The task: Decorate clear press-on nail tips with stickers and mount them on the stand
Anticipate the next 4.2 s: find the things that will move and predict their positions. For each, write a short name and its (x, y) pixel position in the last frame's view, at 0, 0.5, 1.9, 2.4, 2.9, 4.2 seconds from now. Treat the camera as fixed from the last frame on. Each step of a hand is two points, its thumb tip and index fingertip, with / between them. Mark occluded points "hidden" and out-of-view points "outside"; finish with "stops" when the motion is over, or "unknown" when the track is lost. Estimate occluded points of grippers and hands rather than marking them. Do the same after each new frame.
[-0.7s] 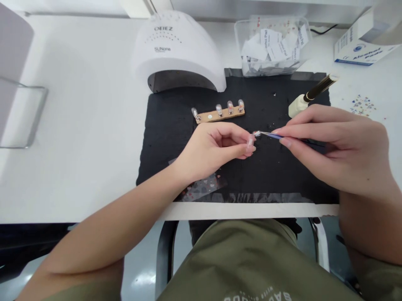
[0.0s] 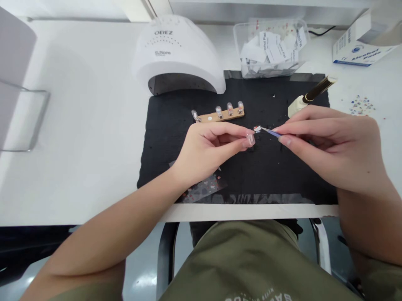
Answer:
blue metal tweezers: (275, 135) (272, 138) (268, 141) (279, 143) (277, 137) (268, 142)
small white nail sticker: (257, 129) (255, 132) (251, 136) (252, 135) (250, 135) (248, 139)
right hand: (284, 135)/(272, 143) (278, 139)/(270, 145) (274, 144)/(263, 149) (277, 142)/(263, 144) (281, 137)/(267, 138) (276, 144)/(255, 149)

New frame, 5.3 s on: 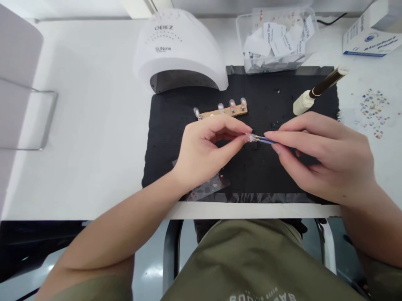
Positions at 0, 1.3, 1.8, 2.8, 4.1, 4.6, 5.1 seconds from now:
right hand: (278, 143)/(258, 151) (276, 142)/(263, 146) (278, 141)/(263, 146) (277, 143)/(262, 149) (276, 144)/(259, 150) (276, 143)/(261, 150) (278, 140)/(263, 145)

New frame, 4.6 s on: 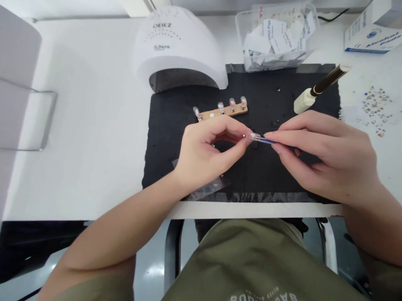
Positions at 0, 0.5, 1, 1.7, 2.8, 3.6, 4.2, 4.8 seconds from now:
blue metal tweezers: (269, 141) (272, 139) (273, 140) (280, 139) (274, 141) stops
right hand: (277, 142)/(261, 149) (279, 139)/(264, 144) (280, 140)/(264, 146) (285, 138)/(269, 142) (284, 140)/(269, 147) (282, 140)/(268, 148) stops

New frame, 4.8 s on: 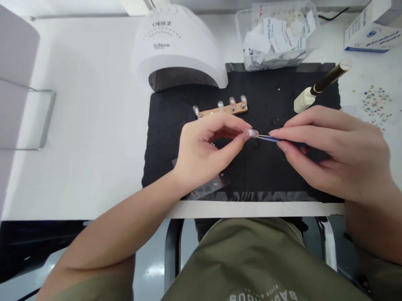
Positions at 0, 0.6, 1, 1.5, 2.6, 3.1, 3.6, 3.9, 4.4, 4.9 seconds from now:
blue metal tweezers: (276, 140) (274, 140) (275, 138) (271, 140) (258, 140) (280, 142) stops
press-on nail tip on metal peg: (252, 133) (252, 132) (252, 133) (253, 133) (246, 123) (250, 126) (252, 129) (256, 137) (254, 145) (262, 143)
small white nail sticker: (251, 132) (252, 131) (251, 132) (252, 132) (246, 121) (250, 125) (252, 128) (256, 137) (254, 145) (263, 144)
left hand: (256, 133)/(252, 134) (256, 132)/(251, 135) (256, 133)/(250, 135) (255, 134)/(252, 136) (254, 127)/(244, 128) (251, 132)/(248, 132) (250, 136)/(251, 135) (257, 145)/(253, 129) (260, 153)/(254, 126) (232, 141)/(243, 109)
right hand: (284, 138)/(265, 145) (282, 138)/(264, 145) (284, 137)/(263, 145) (280, 140)/(259, 146) (266, 141)/(258, 145) (309, 107)/(293, 96) (292, 115)/(278, 108) (261, 140)/(252, 139) (258, 146)/(250, 147) (261, 144)/(259, 149)

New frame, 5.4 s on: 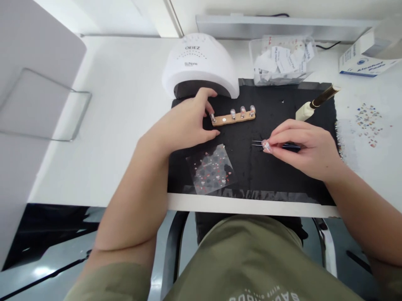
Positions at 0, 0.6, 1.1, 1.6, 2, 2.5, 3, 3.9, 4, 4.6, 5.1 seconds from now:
press-on nail tip on metal peg: (266, 146) (277, 133) (272, 130) (282, 121) (273, 125) (271, 126) (234, 86) (254, 103) (256, 108) stops
wooden nail tip stand: (233, 119) (247, 114) (266, 114) (271, 108) (283, 112) (283, 114) (248, 81) (273, 100) (279, 102) (269, 97) (265, 99)
clear press-on nail tip with orange decoration: (242, 109) (258, 101) (282, 98) (286, 89) (263, 114) (263, 114) (263, 114) hidden hidden (282, 127) (294, 120)
small white nail sticker: (267, 147) (280, 132) (275, 131) (285, 121) (274, 125) (271, 126) (266, 119) (255, 105) (258, 110) stops
left hand: (214, 135)/(216, 98) (244, 131)/(229, 109) (266, 130)/(230, 121) (269, 131)/(232, 124) (270, 144)/(242, 135) (271, 145)/(242, 134) (242, 110)/(211, 100) (255, 123)/(223, 108) (257, 125)/(224, 110) (254, 120)/(226, 110) (252, 120)/(226, 112)
right hand: (265, 147)/(264, 151) (274, 135)/(271, 138) (268, 134)/(269, 132) (276, 126)/(278, 122) (270, 130)/(265, 129) (270, 130)/(265, 128) (269, 128)/(264, 118) (257, 128)/(252, 126) (259, 129)/(252, 127) (284, 132)/(293, 78) (294, 126)/(307, 74)

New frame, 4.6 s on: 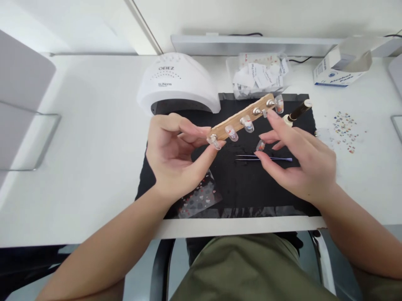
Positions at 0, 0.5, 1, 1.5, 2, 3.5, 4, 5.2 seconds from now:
press-on nail tip on metal peg: (232, 133) (232, 131) (242, 145) (241, 139) (241, 136) (243, 137) stops
wooden nail tip stand: (243, 118) (240, 119) (254, 136) (257, 137) (256, 140) (256, 149) (255, 153) (253, 154)
clear press-on nail tip with orange decoration: (261, 145) (270, 139) (275, 132) (277, 132) (277, 132) (273, 134) (272, 138) (268, 139)
small white nail sticker: (233, 135) (234, 133) (244, 147) (241, 140) (241, 136) hidden hidden hidden
left hand: (230, 143)/(199, 135) (228, 142)/(199, 136) (234, 152)/(213, 143) (233, 151)/(211, 141) (235, 151)/(212, 143) (238, 153)/(213, 141) (237, 153)/(210, 143) (239, 151)/(203, 146)
right hand: (264, 149)/(258, 105) (272, 144)/(269, 104) (277, 138)/(283, 97) (277, 136)/(283, 99) (281, 135)/(271, 129) (274, 140)/(270, 113) (272, 145)/(264, 118) (265, 150)/(262, 118)

